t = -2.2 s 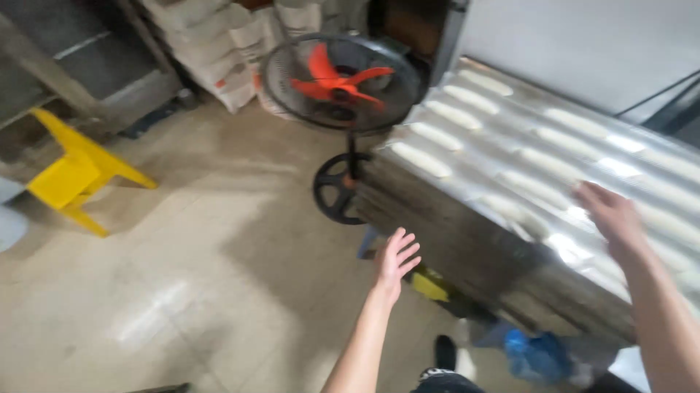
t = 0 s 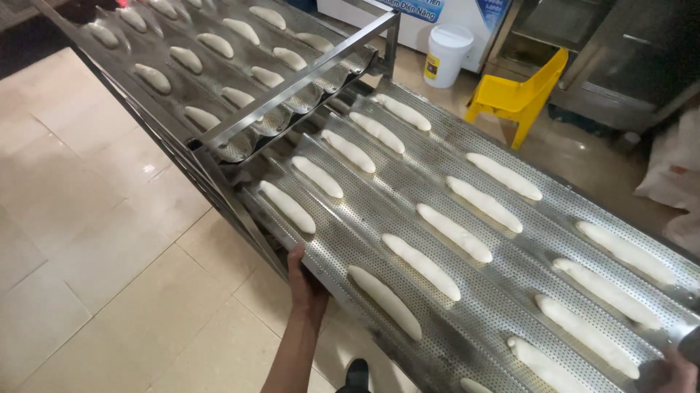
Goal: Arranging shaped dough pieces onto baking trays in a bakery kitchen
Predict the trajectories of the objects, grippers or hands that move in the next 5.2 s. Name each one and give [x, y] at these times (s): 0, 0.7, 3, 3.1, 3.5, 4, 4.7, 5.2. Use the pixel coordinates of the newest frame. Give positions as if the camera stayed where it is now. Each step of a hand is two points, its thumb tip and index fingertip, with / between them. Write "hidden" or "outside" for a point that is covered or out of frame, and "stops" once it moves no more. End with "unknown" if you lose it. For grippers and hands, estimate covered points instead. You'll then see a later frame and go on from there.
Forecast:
perforated metal baguette tray: [459, 246] [336, 147] hidden hidden hidden hidden hidden hidden
left hand: [298, 240]/[315, 234] [274, 268]/[285, 277] outside outside outside outside outside outside

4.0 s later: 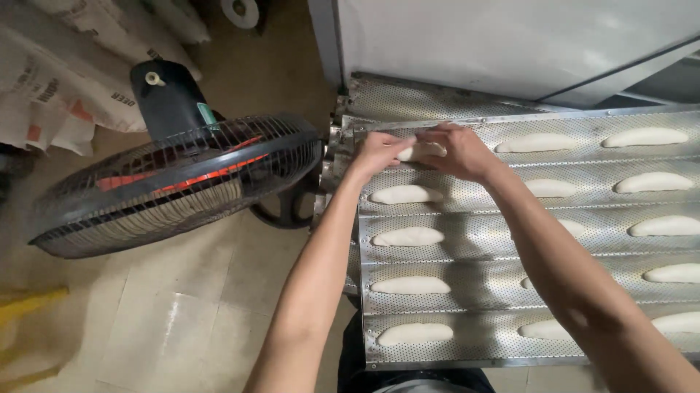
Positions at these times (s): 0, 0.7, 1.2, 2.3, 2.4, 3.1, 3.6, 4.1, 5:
left hand: [416, 141]/[406, 144] [385, 147]/[381, 139] [379, 149]/[378, 141] [379, 195]/[378, 184] [383, 196]/[376, 188] [390, 229]/[390, 226] [417, 243]/[410, 223] [388, 238]/[385, 227] [411, 287]/[409, 303]
right hand: [420, 161]/[422, 143] [444, 151]/[442, 140] [436, 163]/[435, 152] [441, 202]/[434, 188] [446, 203]/[441, 187] [396, 256]/[394, 247] [431, 256]/[421, 232] [450, 244]/[448, 232] [414, 311]/[408, 293]

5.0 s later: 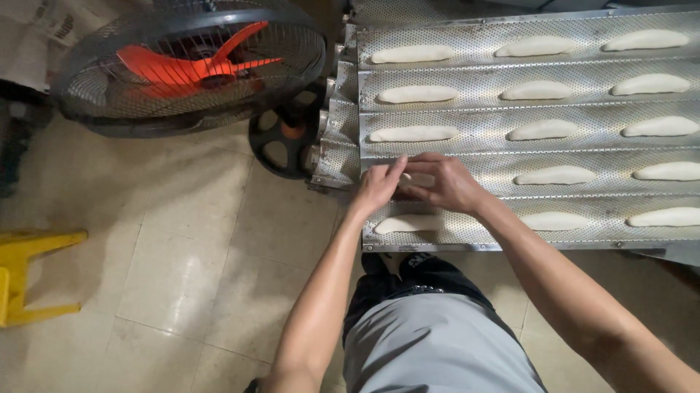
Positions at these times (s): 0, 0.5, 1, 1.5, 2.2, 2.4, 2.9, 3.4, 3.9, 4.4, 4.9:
oblong dough piece: [410, 224] [410, 224] [410, 224] [395, 223] [416, 222] [416, 225] [419, 225] [433, 215] stops
oblong dough piece: [536, 46] [536, 46] [536, 46] [536, 46] [536, 46] [536, 46] [536, 46] [536, 46] [528, 47] [548, 29] [538, 44]
left hand: [405, 163]/[404, 188] [405, 167]/[401, 162] [389, 180]/[372, 174] [394, 211]/[398, 216] [393, 224]/[390, 213] [392, 225]/[389, 214] [384, 224]/[384, 221] [458, 140]/[458, 137] [549, 6]/[533, 40] [558, 12]/[545, 12] [526, 33]/[496, 37]
right hand: [408, 190]/[403, 175] [433, 180]/[431, 164] [450, 184]/[451, 175] [402, 238]/[398, 228] [441, 230]/[440, 217] [447, 236]/[445, 218] [456, 233]/[455, 218] [537, 100]/[533, 90] [541, 49]/[536, 31] [580, 25]/[573, 9] [590, 39]/[586, 29]

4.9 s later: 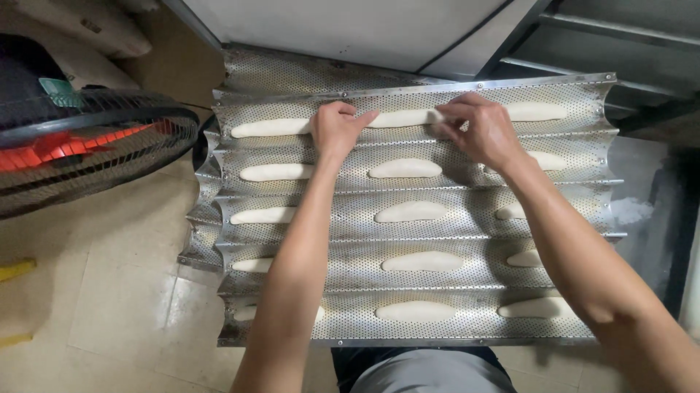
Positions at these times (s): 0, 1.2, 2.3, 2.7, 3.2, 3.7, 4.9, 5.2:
oblong dough piece: [422, 262] [422, 262] [422, 262] [422, 262] [422, 262] [404, 263] stops
left hand: [375, 114]/[353, 112] [375, 171]/[374, 161] [416, 223]/[406, 206] [391, 220]/[386, 204] [371, 219]/[363, 208] [384, 253]/[383, 248] [376, 274]/[360, 262] [372, 295]/[368, 283]
right hand: [439, 124]/[435, 113] [442, 170]/[444, 160] [426, 225]/[421, 208] [445, 221]/[442, 208] [453, 216]/[454, 205] [399, 285]/[390, 267] [448, 272]/[447, 260] [411, 324]/[406, 312]

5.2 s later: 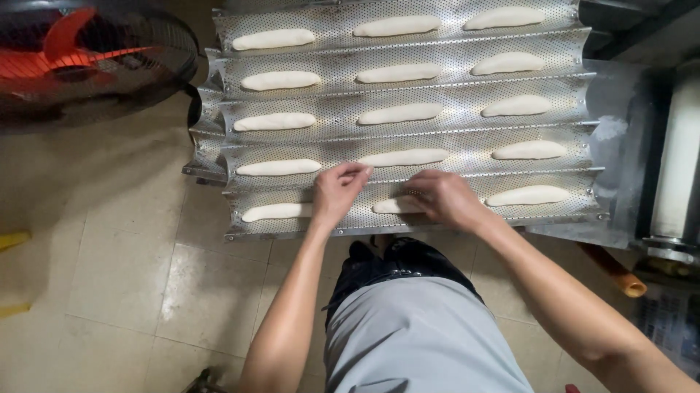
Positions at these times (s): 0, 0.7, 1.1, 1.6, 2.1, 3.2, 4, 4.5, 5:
oblong dough piece: [503, 19] [503, 19] [503, 19] [503, 19] [503, 19] [525, 12] [517, 18] stops
oblong dough piece: [506, 63] [506, 63] [506, 63] [506, 63] [506, 63] [506, 63] [507, 58] [535, 50] [523, 59]
left hand: [370, 173]/[367, 169] [406, 201]/[401, 189] [372, 211]/[370, 203] [365, 188]/[356, 186] [472, 64]/[465, 63] [512, 2]/outside [528, 23]/[515, 42] [533, 35]/[526, 29] [502, 61]/[488, 51]
right hand: [406, 200]/[402, 191] [422, 209]/[420, 190] [435, 209]/[435, 197] [445, 200]/[443, 186] [518, 41]/[516, 25] [555, 8]/outside [516, 54]/[510, 47] [573, 42]/[566, 28] [575, 56]/[573, 39]

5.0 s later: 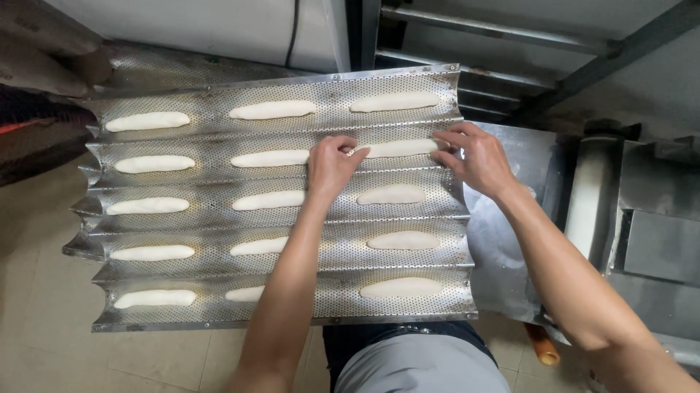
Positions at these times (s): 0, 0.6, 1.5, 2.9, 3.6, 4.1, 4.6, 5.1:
oblong dough piece: [402, 240] [402, 240] [402, 240] [410, 242] [408, 247] [403, 262] stops
oblong dough piece: [400, 288] [400, 288] [400, 288] [400, 288] [400, 288] [374, 300] [408, 287] [408, 282]
left hand: [366, 155]/[355, 144] [399, 189]/[390, 188] [369, 199]/[365, 191] [408, 251]/[405, 234] [372, 253]/[358, 244] [378, 301]/[374, 292] [412, 313]/[403, 291] [386, 300]/[374, 289]
right hand: [437, 155]/[434, 138] [407, 212]/[402, 199] [444, 198]/[446, 185] [432, 252]/[427, 233] [449, 252]/[447, 240] [378, 318]/[378, 305] [425, 318]/[423, 293] [447, 303]/[448, 290]

